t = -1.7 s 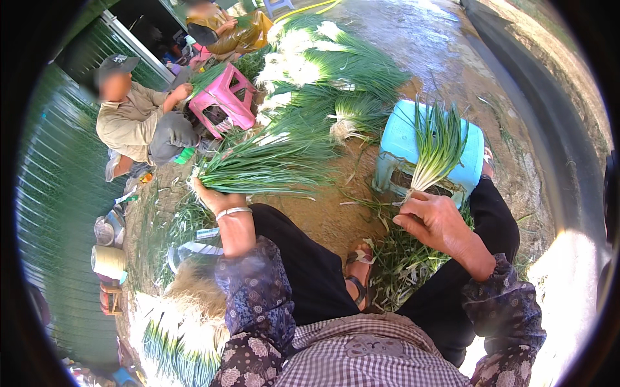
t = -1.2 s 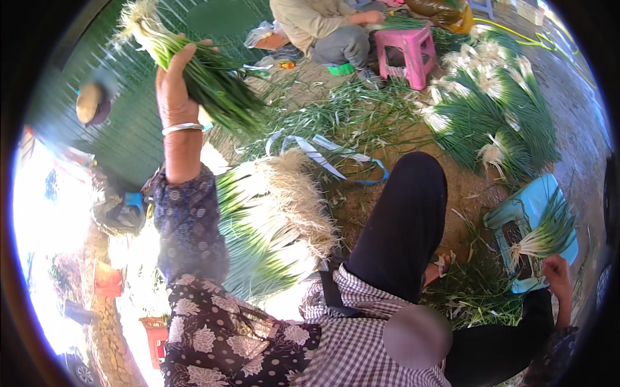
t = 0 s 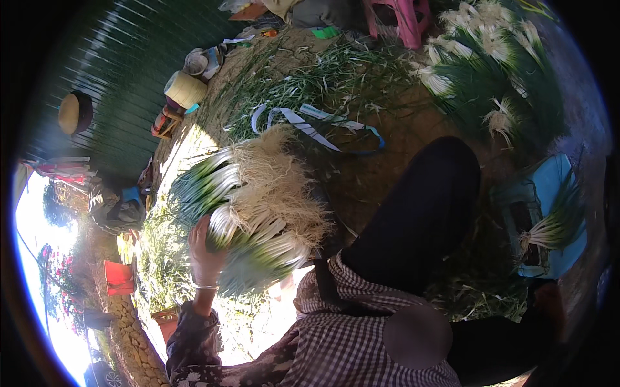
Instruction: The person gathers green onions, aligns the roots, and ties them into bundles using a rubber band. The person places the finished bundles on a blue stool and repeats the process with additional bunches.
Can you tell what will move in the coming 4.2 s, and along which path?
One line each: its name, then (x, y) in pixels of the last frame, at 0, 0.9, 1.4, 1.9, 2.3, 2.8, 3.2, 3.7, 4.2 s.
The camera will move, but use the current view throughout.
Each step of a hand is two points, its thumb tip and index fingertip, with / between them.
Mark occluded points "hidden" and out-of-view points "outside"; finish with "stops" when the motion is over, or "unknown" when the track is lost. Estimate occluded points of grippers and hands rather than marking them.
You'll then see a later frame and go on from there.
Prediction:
thick bunch of green onions: (219, 228) (216, 185) hidden hidden hidden hidden hidden hidden hidden
small bunch of green onions: (556, 225) (556, 225) (556, 225) (556, 225) (556, 225) (559, 231) (522, 250) (525, 245) (525, 234)
left hand: (224, 244)/(208, 218) (208, 198)/(207, 174) (224, 186)/(222, 162) (209, 183)/(209, 154) (196, 167)/(197, 150) (499, 211)/(505, 206) (477, 275)/(480, 274) (485, 269)/(488, 265) (484, 259)/(486, 254)
right hand: (543, 270)/(541, 277) (550, 279)/(546, 285) (554, 286)/(548, 291) (548, 295)/(546, 305) (559, 291)/(558, 292) (529, 238)/(521, 238) (493, 291)/(493, 290) (504, 281)/(500, 284) (504, 266)/(508, 270)

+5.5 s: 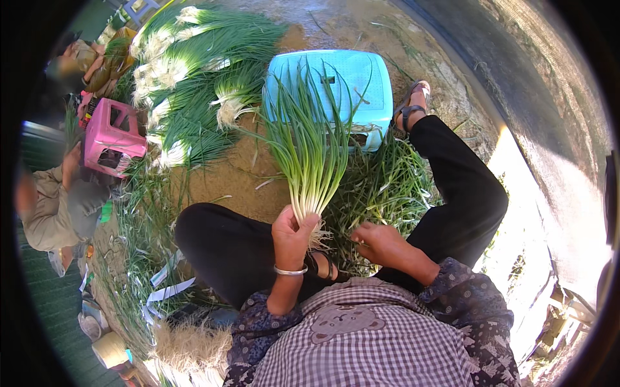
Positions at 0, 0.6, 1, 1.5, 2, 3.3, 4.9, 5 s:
small bunch of green onions: (311, 160) (312, 156) (328, 154) (314, 148) (306, 156) (302, 153) (353, 80) (354, 79)
left hand: (314, 214)/(311, 208) (318, 217)/(313, 208) (334, 227)/(323, 199) (328, 205)/(330, 197) (318, 215)/(316, 199) (307, 209)/(308, 199) (174, 163)/(173, 147) (163, 154)/(163, 142)
right hand: (359, 247)/(360, 241) (359, 231)/(366, 227) (339, 206)/(330, 192) (337, 196)/(339, 171) (335, 197)/(341, 195) (369, 249)/(371, 240) (368, 114)/(380, 109) (369, 113)/(381, 106)

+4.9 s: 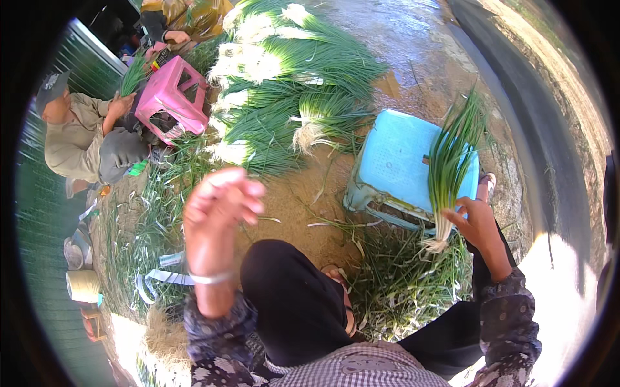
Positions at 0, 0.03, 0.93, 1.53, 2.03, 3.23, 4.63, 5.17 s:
thin sprig of green onions: hidden hidden hidden (366, 172) (395, 248) (364, 257) hidden hidden
left hand: (259, 204)/(261, 182) (244, 181)/(246, 165) (287, 145)/(283, 148) (359, 246)/(349, 240) (386, 283)/(387, 280) (368, 297)/(370, 293) (338, 119)/(338, 118) (302, 137)/(295, 140)
right hand: (449, 212)/(459, 209) (449, 210)/(460, 205) (452, 203)/(456, 205) (423, 237)/(424, 228) (394, 288)/(393, 293) (383, 287)/(385, 286) (374, 320)/(376, 304) (372, 312)/(376, 299)

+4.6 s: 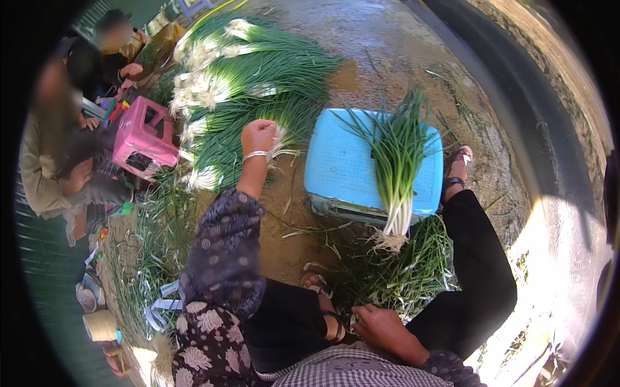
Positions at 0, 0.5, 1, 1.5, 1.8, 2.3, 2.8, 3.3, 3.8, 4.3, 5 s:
large bunch of green onions: (290, 118) (290, 125) (277, 95) (339, 111) (373, 196) (364, 212) (354, 209) (352, 216) (359, 216) (351, 210) (350, 214)
left hand: (290, 129)/(292, 128) (273, 148)/(268, 152) (245, 60)/(244, 62) (309, 220)/(314, 216) (341, 296)/(345, 294) (353, 298)/(358, 279) (341, 289)/(344, 273) (342, 294)/(343, 272) (350, 297)/(350, 273) (349, 293)/(347, 274) (351, 292)/(348, 275)
right hand: (356, 323)/(358, 307) (353, 316)/(357, 302) (357, 318)/(359, 303) (407, 277)/(399, 258) (385, 265)/(386, 270) (380, 279)/(388, 278) (417, 315)/(417, 318) (359, 344)/(360, 340) (378, 282)/(374, 286) (372, 254)/(374, 252) (384, 256)/(381, 254)

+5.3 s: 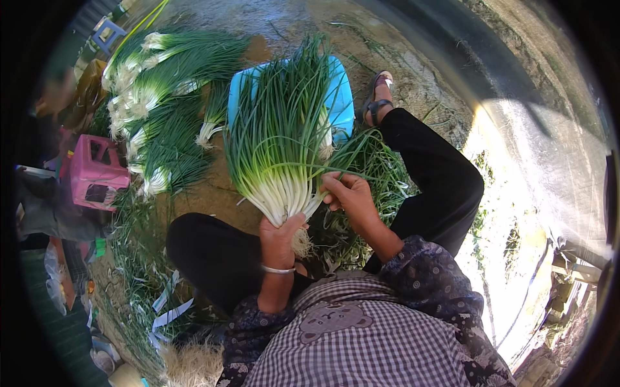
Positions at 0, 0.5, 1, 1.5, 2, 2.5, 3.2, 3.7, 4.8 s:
large bunch of green onions: (278, 153) (273, 146) (274, 148) (281, 159) (277, 154) (274, 159) (271, 153) (275, 153) (123, 22)
left hand: (300, 213)/(293, 199) (287, 206)/(280, 194) (297, 214)/(290, 199) (302, 219)/(299, 207) (301, 223)/(300, 210) (286, 216)/(286, 206) (285, 215)/(285, 205) (290, 218)/(287, 205) (153, 74)/(141, 61)
right hand: (326, 179)/(323, 180) (366, 211)/(363, 208) (307, 194)/(305, 179) (366, 181)/(370, 180) (287, 175)/(292, 172) (318, 187)/(320, 193) (284, 171)/(288, 173) (307, 186)/(311, 184) (309, 192)/(304, 177)

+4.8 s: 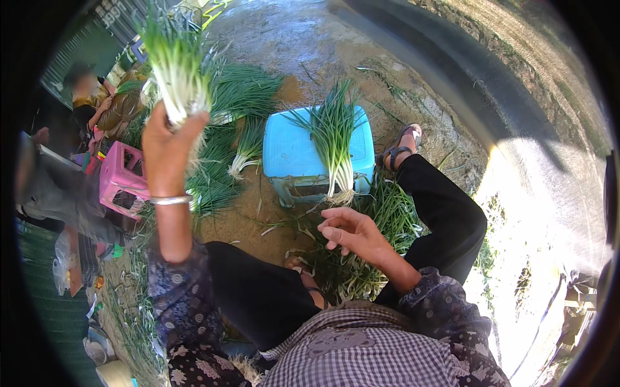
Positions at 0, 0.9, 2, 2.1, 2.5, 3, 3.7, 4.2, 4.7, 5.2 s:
large bunch of green onions: (177, 58) (311, 180) (310, 185) stops
left hand: (203, 113)/(192, 97) (317, 243)/(316, 227) (310, 248)/(310, 234) (307, 245)/(307, 232) (301, 240)/(303, 228) (309, 250)/(306, 234) (311, 248)/(307, 232) (301, 244)/(298, 229) stops
right hand: (329, 230)/(325, 216) (337, 207)/(347, 205) (324, 239)/(327, 229) (331, 267)/(329, 267) (361, 269)/(362, 261) (339, 227)/(340, 221) (351, 235)/(351, 235) (356, 231)/(355, 234) (311, 196)/(314, 197) (393, 222)/(391, 230)

